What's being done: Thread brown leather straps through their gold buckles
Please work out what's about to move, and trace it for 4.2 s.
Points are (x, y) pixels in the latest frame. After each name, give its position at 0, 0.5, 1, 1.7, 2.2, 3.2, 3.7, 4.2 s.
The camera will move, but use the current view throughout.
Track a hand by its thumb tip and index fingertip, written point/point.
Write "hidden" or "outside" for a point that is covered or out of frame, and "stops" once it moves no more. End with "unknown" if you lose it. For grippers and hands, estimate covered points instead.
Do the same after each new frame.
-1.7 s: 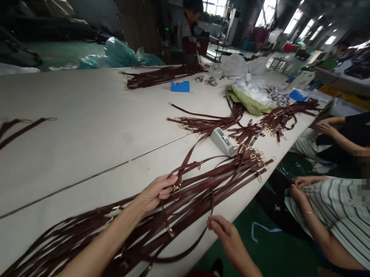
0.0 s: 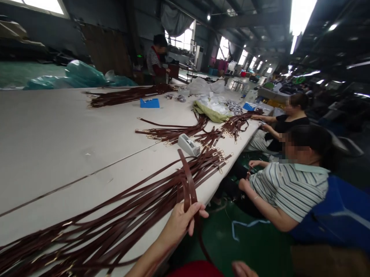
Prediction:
brown leather strap with gold buckle: (186, 196) (217, 218) (216, 226) (202, 218) (203, 213) (199, 226) (202, 232) (207, 229)
brown leather strap with punched holes: (191, 189) (227, 200) (222, 209) (229, 241) (222, 235) (206, 220) (196, 219) (203, 211)
left hand: (201, 202)/(205, 211) (226, 249)/(223, 270) (223, 224)/(223, 219) (204, 208)/(206, 200) (204, 206)/(207, 196) (199, 220)/(205, 204) (204, 230)/(210, 214) (219, 226)/(219, 227)

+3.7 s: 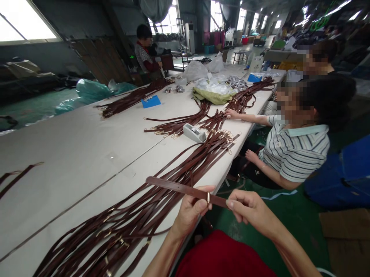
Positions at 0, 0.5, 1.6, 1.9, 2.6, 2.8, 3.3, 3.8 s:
brown leather strap with gold buckle: (205, 203) (212, 200) (214, 194) (214, 194) (216, 199) (211, 197) (214, 195) (221, 196)
brown leather strap with punched holes: (199, 194) (205, 186) (241, 174) (240, 175) (233, 189) (223, 201) (231, 190) (237, 194)
left hand: (206, 201)/(212, 188) (221, 197)/(223, 198) (223, 190)/(221, 186) (222, 191)/(220, 187) (228, 203)/(223, 192) (222, 201)/(217, 193) (221, 200)/(217, 195) (228, 200)/(224, 196)
right hand: (226, 201)/(235, 216) (218, 197)/(217, 196) (230, 181)/(228, 189) (228, 186)/(226, 193) (223, 196)/(219, 195) (223, 198)/(215, 193) (240, 187)/(235, 198) (241, 190)/(249, 198)

